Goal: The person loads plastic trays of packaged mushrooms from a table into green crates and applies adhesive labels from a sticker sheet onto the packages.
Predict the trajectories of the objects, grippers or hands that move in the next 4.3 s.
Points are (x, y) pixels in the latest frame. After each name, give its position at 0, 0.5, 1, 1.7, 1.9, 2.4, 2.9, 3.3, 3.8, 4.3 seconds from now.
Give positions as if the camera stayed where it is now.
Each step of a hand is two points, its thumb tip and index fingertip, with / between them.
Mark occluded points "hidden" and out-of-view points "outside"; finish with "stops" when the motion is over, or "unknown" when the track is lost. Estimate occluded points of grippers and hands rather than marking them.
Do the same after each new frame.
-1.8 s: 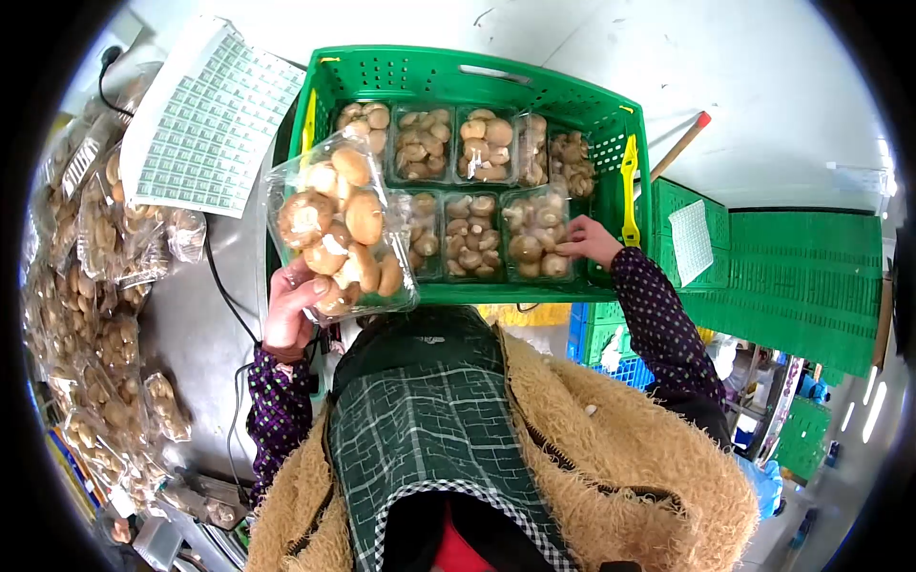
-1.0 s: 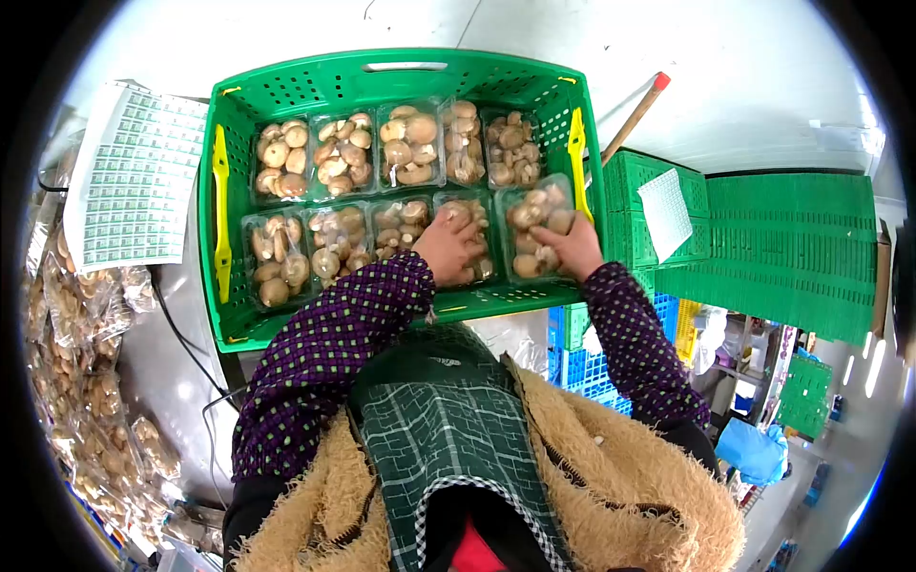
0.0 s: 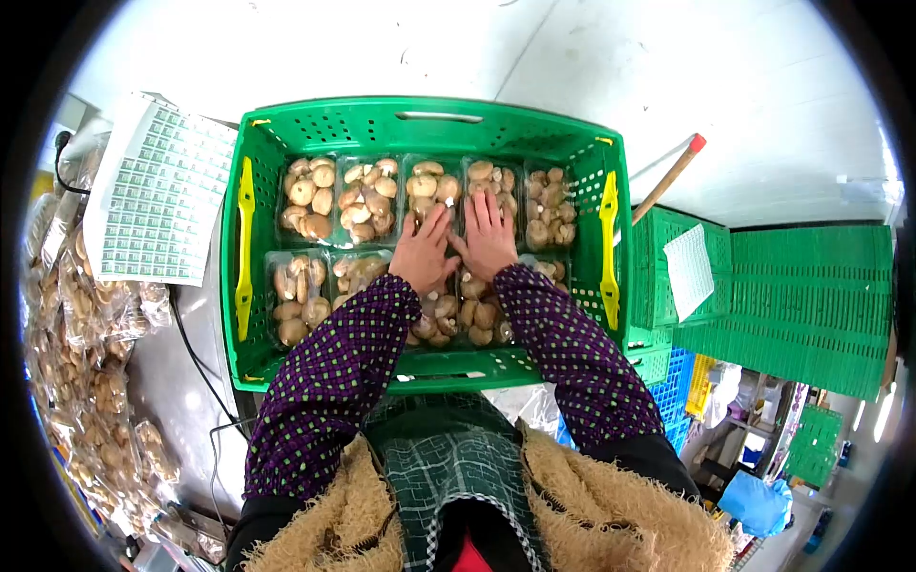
sheet of green and white sticker labels: (160, 193) (160, 193) (160, 193) (106, 243) (90, 382) (172, 445) (178, 461) (199, 459) (223, 464) (218, 462)
left hand: (456, 258)/(444, 226) (457, 255)/(450, 218) (241, 348)/(213, 330) (69, 315)/(65, 295) unknown
right hand: (452, 233)/(470, 198) (498, 209)/(520, 182) (498, 222)/(504, 193) (192, 372)/(152, 297) unknown

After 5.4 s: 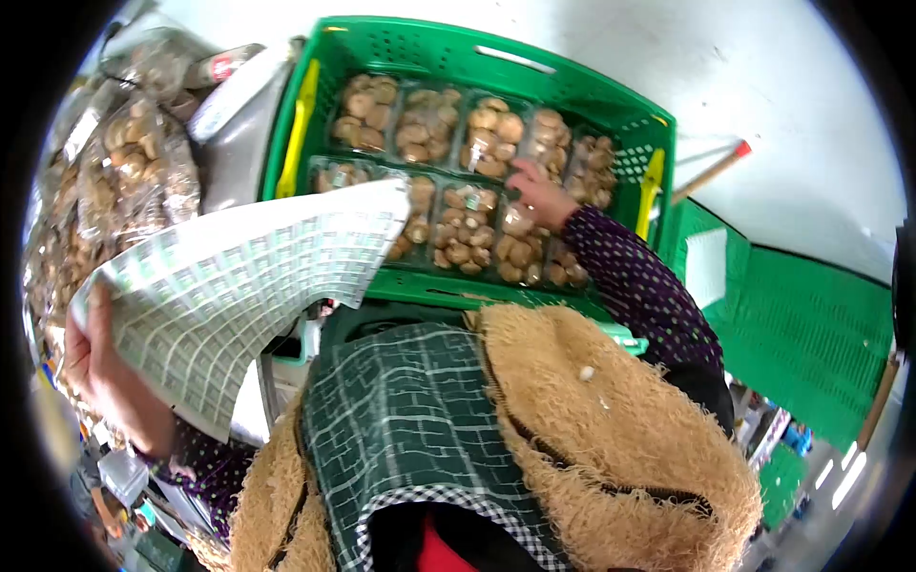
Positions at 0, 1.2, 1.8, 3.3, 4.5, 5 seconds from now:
sheet of green and white sticker labels: (236, 293) (199, 313) (221, 298) (276, 220) (268, 225) (277, 204)
left hand: (100, 291)/(105, 280) (133, 216)/(143, 237) (160, 203)/(178, 229) (112, 234)/(140, 223) (118, 256)/(137, 239) (219, 221)/(203, 206)
right hand: (526, 203)/(512, 186) (175, 190)/(155, 171) (220, 196)/(193, 198) (598, 198)/(601, 191) (546, 103)/(541, 89) (365, 91)/(350, 73)

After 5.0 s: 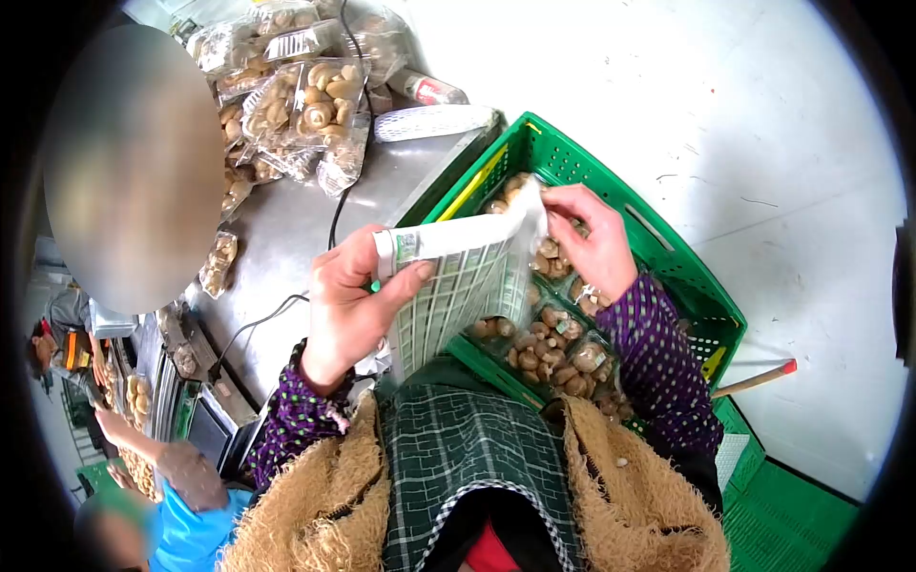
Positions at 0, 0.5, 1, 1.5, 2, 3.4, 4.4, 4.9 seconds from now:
sheet of green and white sticker labels: (461, 279) (480, 251) (445, 281) (426, 283) (411, 292) (350, 216) (377, 158) (377, 158)
clear plastic tray of mushrooms: (326, 97) (326, 97) (326, 97) (326, 97) (326, 97) (326, 97) (329, 102) (273, 138)
clear plastic tray of mushrooms: hidden hidden hidden hidden hidden hidden (260, 111) (198, 176)
left hand: (423, 269)/(417, 250) (432, 271)/(417, 266) (372, 275)/(360, 247) (305, 245)/(305, 230) (272, 258)/(273, 245) (237, 250)/(242, 244) (272, 121)/(237, 113) (187, 209)/(188, 203)
right hand: (554, 228)/(552, 207) (426, 273)/(429, 244) (574, 222)/(574, 222) (570, 266)/(587, 207) (541, 248)/(542, 207) (534, 191)/(536, 188) (297, 97)/(315, 69) (249, 159)/(255, 145)

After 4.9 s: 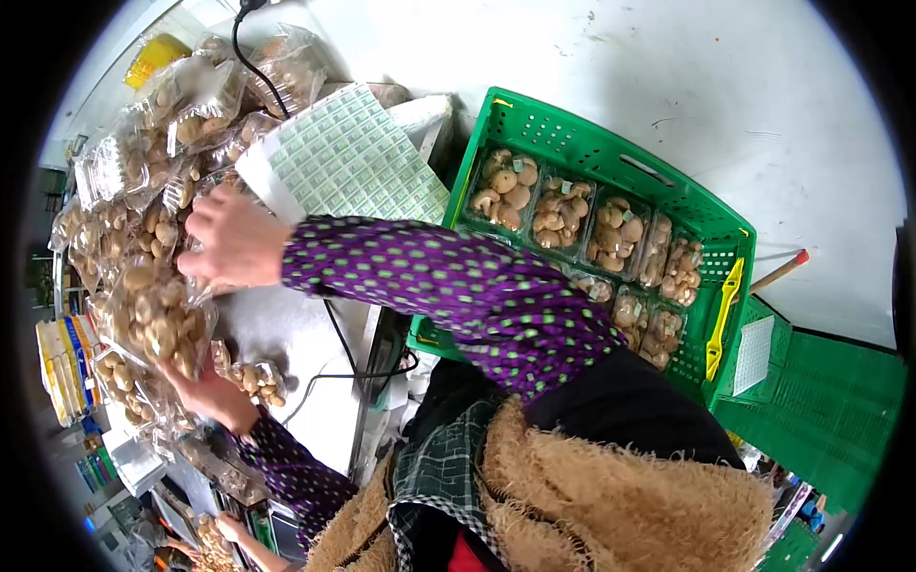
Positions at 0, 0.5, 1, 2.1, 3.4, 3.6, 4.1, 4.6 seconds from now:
clear plastic tray of mushrooms: (218, 229) (510, 183) stops
clear plastic tray of mushrooms: (157, 315) (273, 267) (501, 177) hidden hidden hidden (572, 204) (572, 204)
clear plastic tray of mushrooms: hidden hidden hidden (233, 408) (215, 353) (227, 332) (344, 308) (711, 249)
clear plastic tray of mushrooms: hidden hidden hidden (198, 401) (235, 371) (237, 359) (309, 342) (675, 268)
clear plastic tray of mushrooms: hidden hidden hidden (116, 401) (112, 392) (142, 408) (293, 341) (320, 325)
left hand: (166, 360)/(162, 348) (265, 360)/(255, 320) (494, 228)/(483, 215) (261, 377)/(241, 385) (144, 391)/(110, 406) (176, 415)/(142, 425) (310, 373)/(263, 366) (273, 359)/(278, 342)
right hand: (206, 272)/(205, 254) (517, 136)/(526, 133) (552, 191)/(546, 173) (475, 219)/(477, 192) (239, 338)/(241, 334) (255, 314)/(255, 312) (407, 295)/(401, 305) (696, 283)/(690, 260)

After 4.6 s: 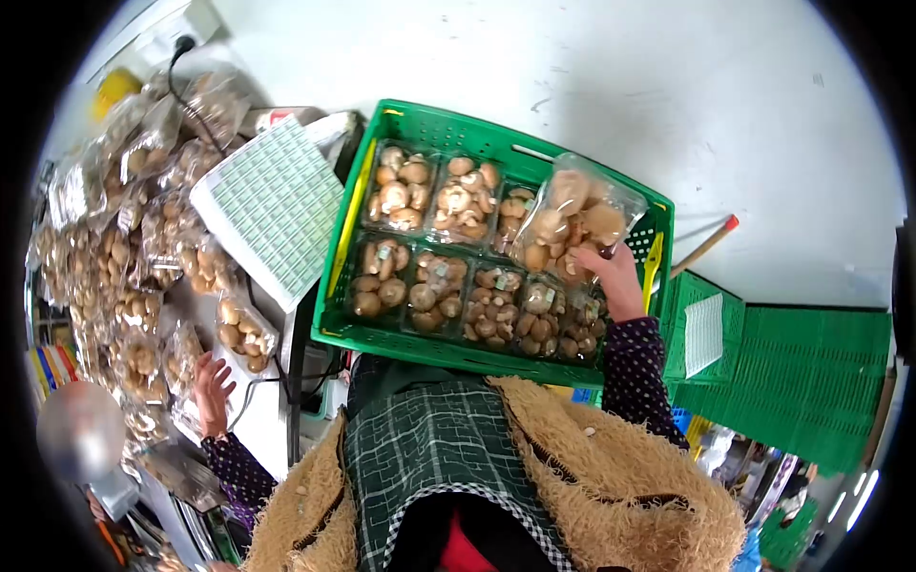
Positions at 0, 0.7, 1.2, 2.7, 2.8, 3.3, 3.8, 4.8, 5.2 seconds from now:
clear plastic tray of mushrooms: (584, 214) (567, 200) (601, 221) (585, 235) (588, 241) (575, 243) stops
clear plastic tray of mushrooms: (547, 240) (535, 228) (525, 217) stops
clear plastic tray of mushrooms: (245, 333) (198, 342) (472, 230) (620, 243) (627, 245) hidden hidden (613, 249) (613, 249)
clear plastic tray of mushrooms: (208, 266) (208, 266) (208, 266) (208, 266) (208, 266) (208, 266) (205, 297) (382, 282) (366, 265)
clear plastic tray of mushrooms: hidden hidden hidden hidden hidden (109, 382) (140, 350) (270, 255) (422, 266)
left hand: (204, 364)/(211, 351) (190, 366)/(193, 351) (476, 234)/(458, 201) (587, 244)/(574, 210) (587, 245)/(579, 214) (176, 335)/(135, 349) (157, 446)/(162, 448) (214, 304)/(229, 285) (394, 317)/(376, 280)
right hand: (578, 254)/(576, 234) (583, 219)/(573, 213) (623, 230)/(607, 224) (617, 242)/(632, 226) (609, 252)/(612, 229) (374, 256)/(370, 207) (187, 308)/(174, 265) (378, 314)/(381, 319) (461, 236)/(432, 243)

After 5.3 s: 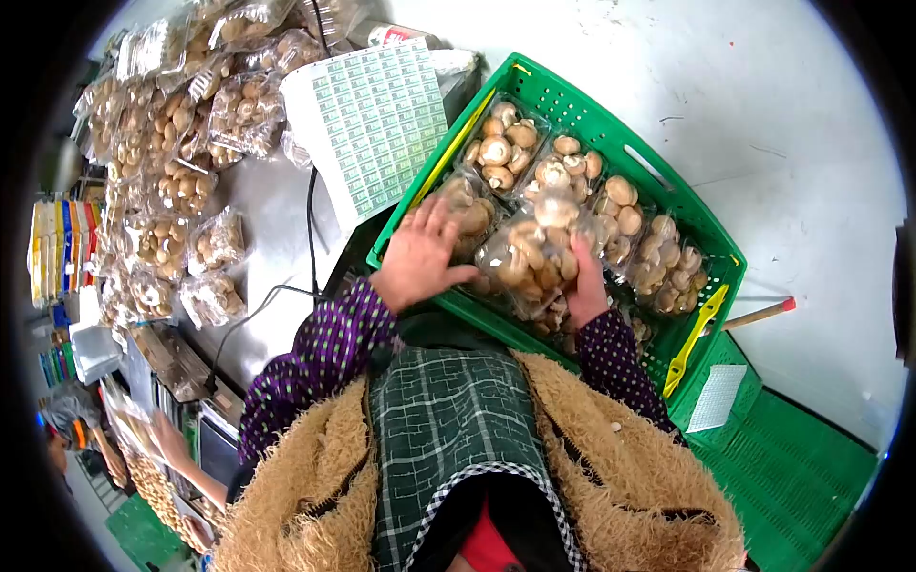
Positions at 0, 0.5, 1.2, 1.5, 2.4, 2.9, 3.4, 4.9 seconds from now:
clear plastic tray of mushrooms: (461, 214) (450, 216) (406, 225) hidden hidden hidden hidden hidden
clear plastic tray of mushrooms: (537, 255) (503, 264) hidden hidden hidden hidden hidden hidden
clear plastic tray of mushrooms: (212, 300) (212, 300) (196, 300) (198, 315) (186, 294) (212, 275) (231, 296) (352, 257)
clear plastic tray of mushrooms: hidden hidden (235, 266) (225, 223) (244, 235) (281, 188) (236, 212) (535, 234)
left hand: (465, 267)/(457, 213) (447, 257)/(437, 221) (211, 275)/(195, 316) (196, 304)/(189, 322) (173, 325)/(179, 295) (186, 297)/(200, 264) (212, 302)/(221, 295) (323, 267)/(356, 252)
right hand: (573, 231)/(547, 229) (533, 244)/(539, 250) (264, 282)/(238, 231) (217, 235)/(234, 210) (248, 203)/(249, 217) (291, 177)/(293, 179) (233, 230)/(248, 184) (545, 257)/(522, 249)

